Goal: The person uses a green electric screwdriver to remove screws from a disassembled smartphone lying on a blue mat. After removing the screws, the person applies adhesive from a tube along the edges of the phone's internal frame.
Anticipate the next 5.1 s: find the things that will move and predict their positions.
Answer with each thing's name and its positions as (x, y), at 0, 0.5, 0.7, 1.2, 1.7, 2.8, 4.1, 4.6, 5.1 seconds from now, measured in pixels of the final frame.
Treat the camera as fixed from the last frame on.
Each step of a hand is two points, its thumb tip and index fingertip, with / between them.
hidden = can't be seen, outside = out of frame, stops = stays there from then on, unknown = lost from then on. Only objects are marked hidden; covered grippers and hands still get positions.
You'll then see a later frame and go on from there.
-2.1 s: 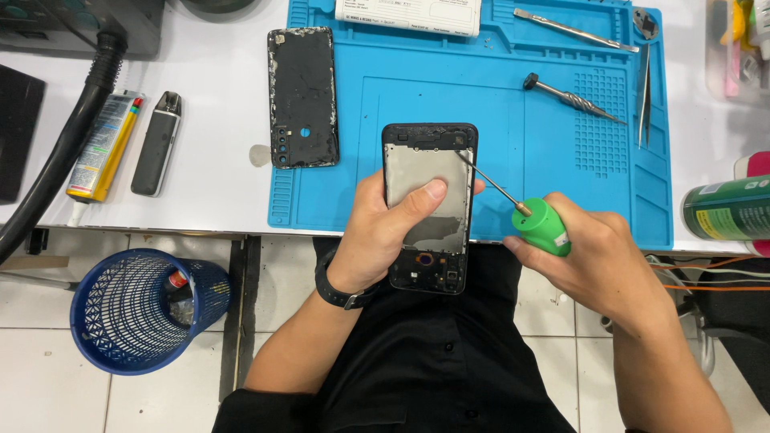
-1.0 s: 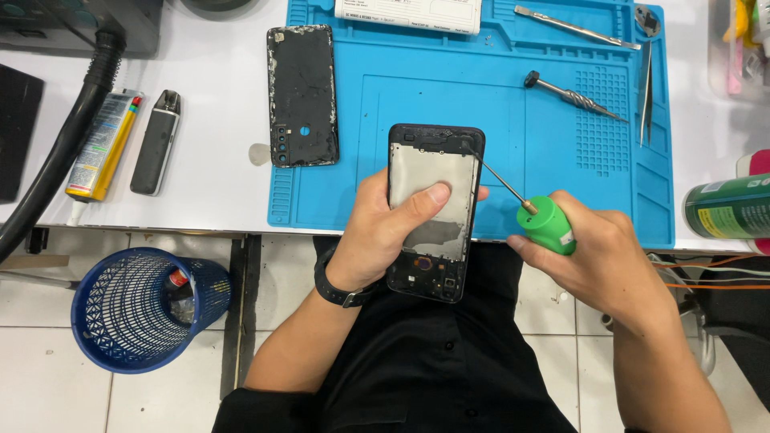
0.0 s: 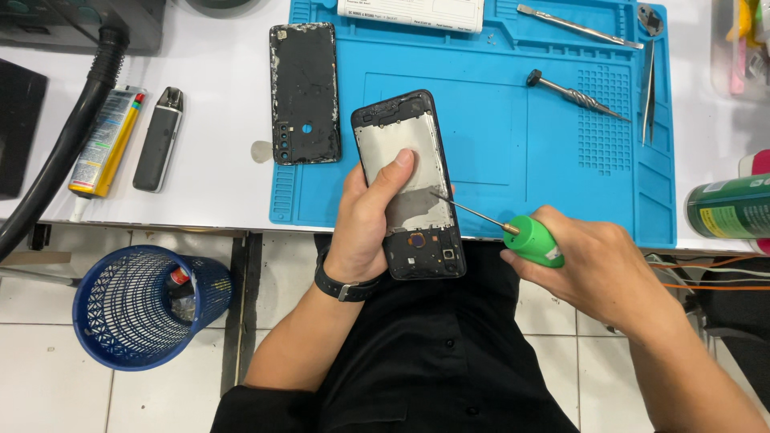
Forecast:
black smartphone with exposed internals: (410, 186) (405, 181) (404, 181) (410, 186) (409, 185) (402, 177) (434, 197) (476, 206) (476, 177)
green electric screwdriver: (537, 243) (537, 245) (538, 246) (538, 243) (538, 245) (541, 287) (713, 83) (717, 87) (697, 89)
left hand: (410, 156)/(429, 148) (402, 150)/(416, 132) (400, 149)/(413, 128) (412, 155)/(424, 143) (409, 155)/(421, 131) (400, 149)/(415, 136) (447, 168)/(470, 139) (497, 190)/(485, 182) (511, 188)/(532, 141)
right hand: (510, 262)/(541, 246) (513, 264)/(542, 249) (513, 265)/(541, 250) (511, 263)/(544, 246) (513, 264)/(541, 246) (515, 305)/(535, 291) (689, 100)/(757, 22) (705, 94)/(747, 36) (694, 99)/(723, 52)

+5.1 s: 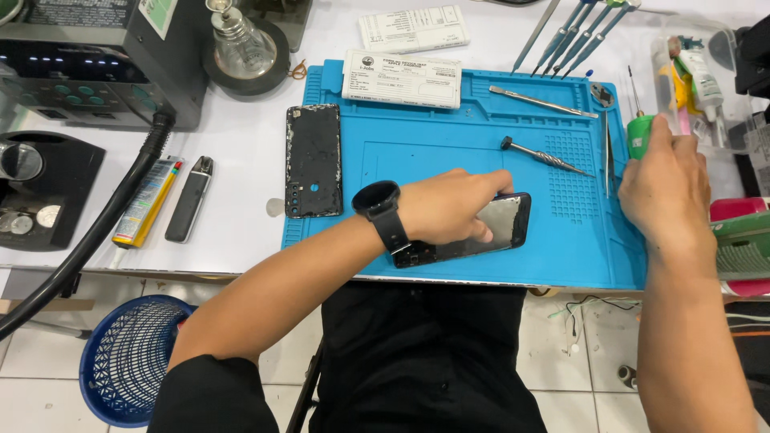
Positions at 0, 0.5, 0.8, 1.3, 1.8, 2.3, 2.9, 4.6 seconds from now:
silver and yellow adhesive tube: (147, 202) (147, 202) (147, 202) (147, 202) (147, 202) (138, 214) (470, 285) (632, 313)
small white tube cap: (118, 257) (118, 257) (118, 257) (118, 257) hidden hidden hidden (538, 285)
left hand: (488, 239)/(504, 199) (479, 223)/(495, 186) (479, 223)/(504, 185) (466, 256)/(447, 275) (167, 223)/(164, 204) (134, 248)/(117, 234) (421, 314)/(417, 288) outside
right hand: (641, 162)/(659, 125) (593, 189)/(593, 162) (630, 224)/(632, 198) (673, 299)/(666, 304) (671, 300)/(660, 303) (650, 308)/(641, 307) (502, 348)/(495, 297) (595, 310)/(605, 288)

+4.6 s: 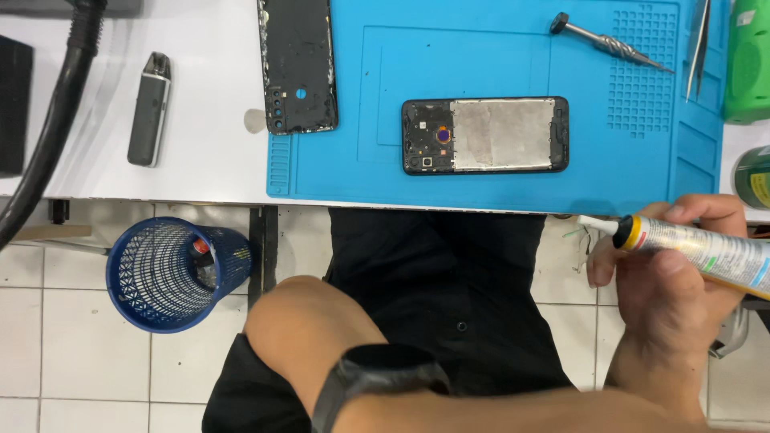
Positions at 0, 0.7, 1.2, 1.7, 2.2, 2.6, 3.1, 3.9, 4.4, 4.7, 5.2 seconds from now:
silver and yellow adhesive tube: (710, 255) (658, 256) (673, 265) (675, 265) (713, 257) (710, 228) (706, 194) (607, 104) (574, 95) (577, 91) (577, 88)
small white tube cap: (597, 224) (525, 261) (544, 269) (535, 272) (445, 226) (222, 131) (221, 127) stops
left hand: outside (538, 263)/(532, 250) (544, 277)/(529, 270) (547, 305)/(536, 258) (450, 234)/(441, 230) (223, 135)/(213, 138) (226, 136)/(205, 127) (372, 159)/(392, 141) (457, 153)/(500, 127) stops
right hand: (664, 253)/(675, 222) (619, 279)/(593, 234) (628, 281)/(608, 244) (629, 283)/(606, 244) (676, 265)/(647, 232) (684, 233)/(649, 208) (694, 200)/(658, 176) (578, 128)/(545, 111) (532, 124)/(511, 106) (534, 115)/(516, 104) (534, 114)/(517, 100)

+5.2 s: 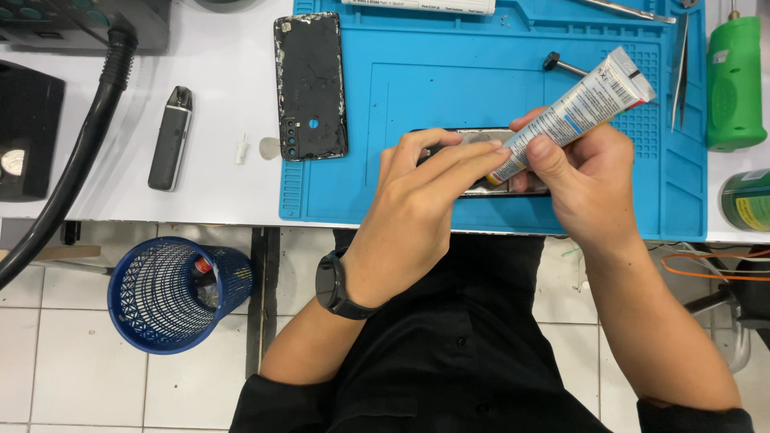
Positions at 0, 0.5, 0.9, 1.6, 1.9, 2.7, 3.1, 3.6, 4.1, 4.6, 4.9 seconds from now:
silver and yellow adhesive tube: (570, 117) (565, 116) (565, 116) (558, 117) (554, 117) (552, 112) (533, 117) (521, 118) (510, 118) (500, 117) (496, 116)
left hand: (460, 179)/(503, 153) (440, 182)/(495, 155) (430, 191)/(496, 159) (424, 194)/(485, 153) (424, 198)/(484, 147) (427, 199)/(489, 165) (420, 196)/(475, 166) (409, 201)/(465, 169) (399, 203)/(454, 172) (392, 201)/(442, 172) (390, 202)/(440, 173)
right hand: (532, 140)/(515, 127) (528, 141)/(512, 128) (527, 140)/(512, 128) (522, 143)/(506, 131) (521, 142)/(508, 132) (512, 141)/(503, 130) (496, 144)/(487, 134) (484, 144)/(477, 141) (473, 145)/(467, 142) (461, 146)/(456, 141) (458, 147)/(454, 142)

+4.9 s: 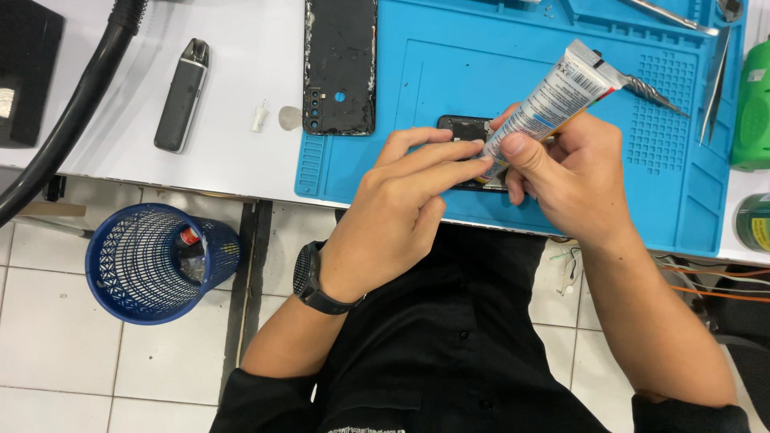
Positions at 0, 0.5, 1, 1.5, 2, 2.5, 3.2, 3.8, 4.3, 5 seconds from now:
silver and yellow adhesive tube: (551, 107) (548, 107) (534, 107) (517, 101) (517, 93) (515, 74) (519, 49) (523, 34) (530, 29) (563, 34)
left hand: (426, 186)/(487, 161) (420, 187)/(482, 160) (415, 182)/(469, 161) (402, 177)/(457, 157) (400, 175)/(455, 147) (405, 165)/(460, 132) (404, 152)/(459, 111) (409, 140)/(462, 96) (419, 132)/(474, 92) (447, 132)/(504, 94)
right hand: (507, 135)/(498, 130) (505, 134)/(495, 129) (491, 137)/(484, 131) (475, 131)/(468, 129) (473, 118)/(470, 118) (471, 103)/(472, 103) (469, 79)/(475, 84) (473, 63)/(477, 71) (482, 53)/(486, 63) (513, 58)/(514, 63)

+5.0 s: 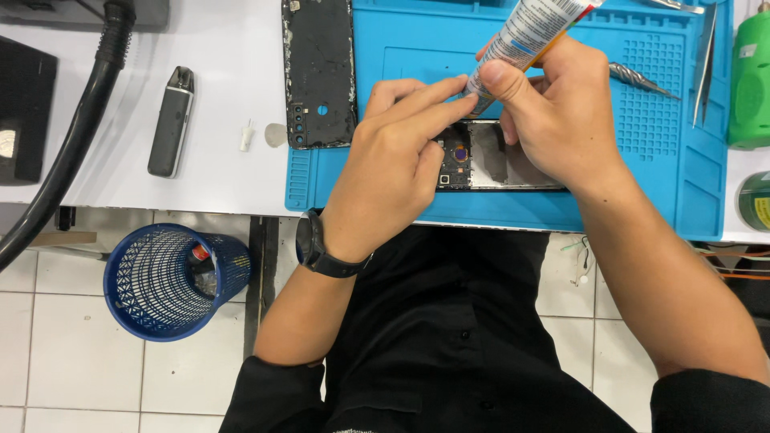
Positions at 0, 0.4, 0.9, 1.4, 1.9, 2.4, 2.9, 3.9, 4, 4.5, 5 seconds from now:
silver and yellow adhesive tube: (529, 31) (556, 32) (580, 32) (603, 34) (627, 35) (649, 37) (677, 39) (711, 48) (715, 50) (724, 65) (725, 77)
left hand: (423, 138)/(475, 97) (444, 138)/(498, 94) (462, 136)/(520, 95) (480, 135)/(543, 95) (498, 134)/(563, 95) (515, 131)/(584, 94) (534, 130)/(606, 96) (576, 129)/(646, 97) (580, 130)/(648, 97) (581, 137)/(651, 109) (581, 150)/(650, 121)
right hand: (481, 60)/(485, 64) (506, 59)/(509, 64) (528, 58)/(531, 69) (548, 62)/(551, 69) (572, 61)/(567, 66) (592, 64)/(589, 66) (614, 64)/(612, 71) (656, 63)/(652, 72) (662, 63)/(655, 74) (665, 76)/(658, 89) (666, 87)/(659, 95)

